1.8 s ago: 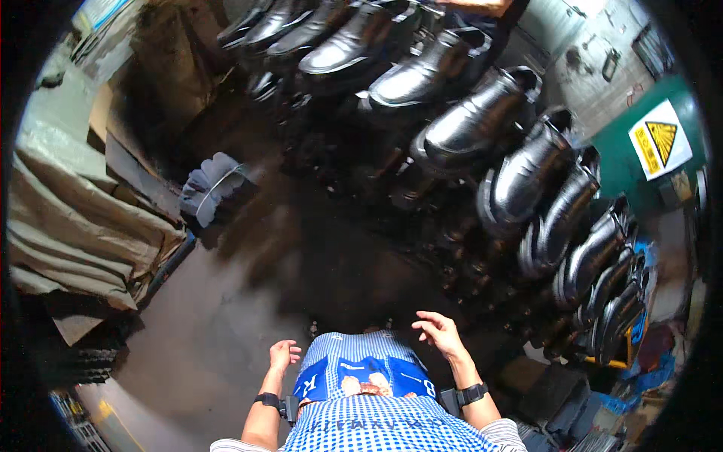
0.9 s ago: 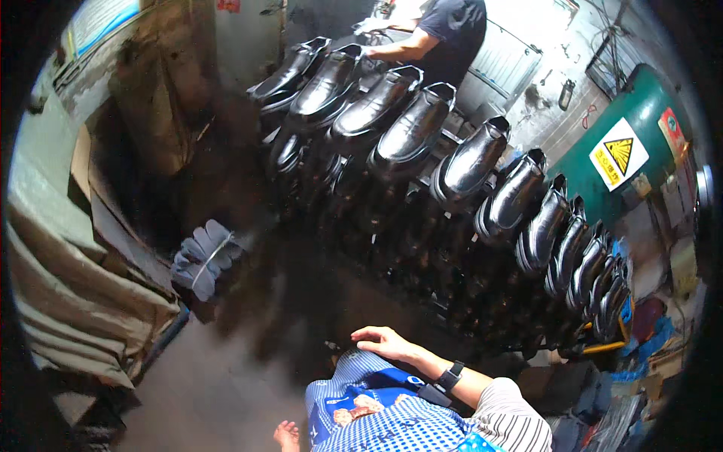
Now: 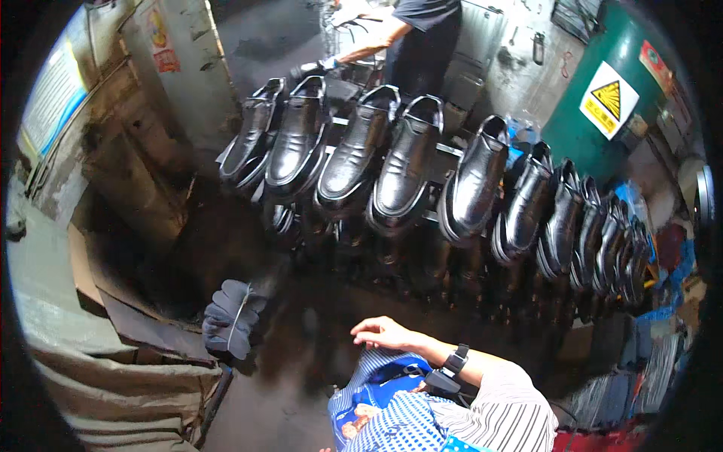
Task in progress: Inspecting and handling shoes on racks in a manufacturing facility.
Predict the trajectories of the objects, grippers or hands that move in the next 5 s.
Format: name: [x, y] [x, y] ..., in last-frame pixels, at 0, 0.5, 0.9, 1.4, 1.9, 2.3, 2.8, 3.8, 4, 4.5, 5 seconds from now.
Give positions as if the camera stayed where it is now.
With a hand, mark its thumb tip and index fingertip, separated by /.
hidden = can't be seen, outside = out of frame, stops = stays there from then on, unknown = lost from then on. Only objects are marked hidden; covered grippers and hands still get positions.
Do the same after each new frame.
left hand: [325, 446]/[328, 444] [280, 431]/[284, 426] [280, 420]/[284, 418] [277, 414]/[285, 414] [264, 395]/[270, 393] [268, 366]/[274, 366] [266, 361]/[273, 362] [254, 351]/[261, 352] [255, 351]/[262, 352] [256, 355]/[261, 356] [257, 358]/[262, 360]
right hand: [358, 338]/[352, 334] [472, 228]/[472, 214] [486, 190]/[496, 168] [485, 189]/[486, 171] [487, 202]/[483, 189] [522, 205]/[521, 195] [516, 209]/[514, 195] [447, 211]/[447, 201] [397, 252]/[396, 214] [445, 350]/[464, 356] [466, 348]/[471, 371]

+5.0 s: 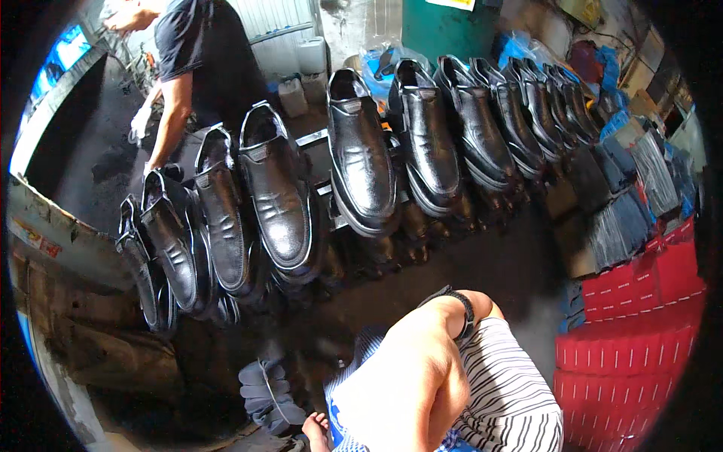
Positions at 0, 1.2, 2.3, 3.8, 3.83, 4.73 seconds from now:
left hand: [311, 416]/[316, 413] [317, 418]/[322, 414] [316, 416]/[320, 412] [327, 420]/[331, 416] stops
right hand: outside outside [505, 387]/[487, 390] [346, 425]/outside [354, 415]/outside [433, 243]/[360, 216]

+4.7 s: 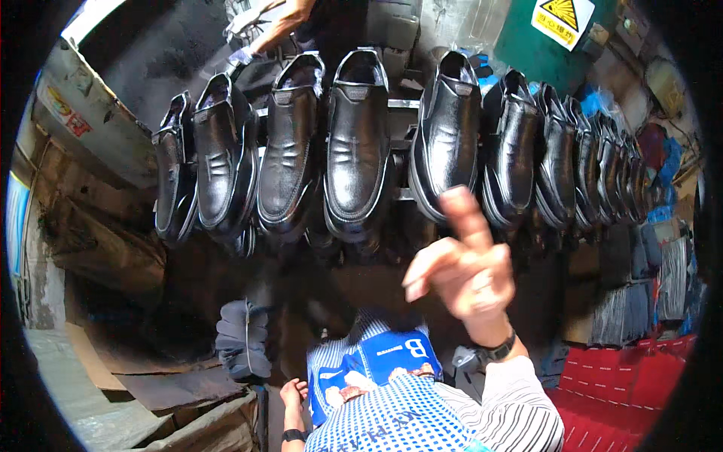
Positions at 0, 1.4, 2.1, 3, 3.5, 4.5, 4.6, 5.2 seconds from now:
left hand: [293, 381]/[298, 379] [297, 403]/[304, 399] outside/[327, 451] outside outside outside outside [289, 434]/[297, 427]
right hand: [521, 246]/[455, 192] [373, 293]/[362, 281] [339, 404]/[335, 399] [347, 416]/[344, 412] [352, 414]/[348, 411] [241, 377]/[239, 370] [230, 368]/[227, 359] [157, 161]/[144, 152]

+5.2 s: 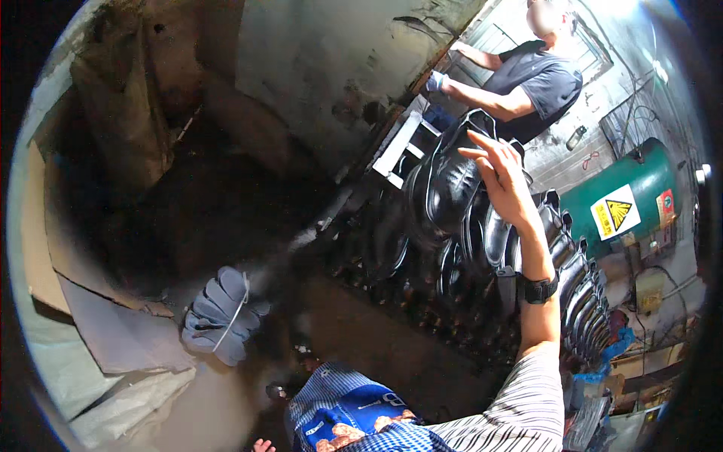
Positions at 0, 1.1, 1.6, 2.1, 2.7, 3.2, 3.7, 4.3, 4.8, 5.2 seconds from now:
left hand: [253, 445]/[259, 438] [254, 423]/[260, 418] [251, 418]/[256, 414] [250, 415]/[255, 412] [247, 411]/[252, 408] [243, 408]/[248, 406] stops
right hand: [483, 161]/[474, 134] [463, 158]/[441, 134] [465, 154]/[447, 126] [466, 149]/[450, 127] [462, 151]/[443, 129] [461, 150]/[441, 126] [462, 152]/[441, 130] [472, 138]/[462, 113] [467, 153]/[448, 129] [476, 135]/[487, 128]

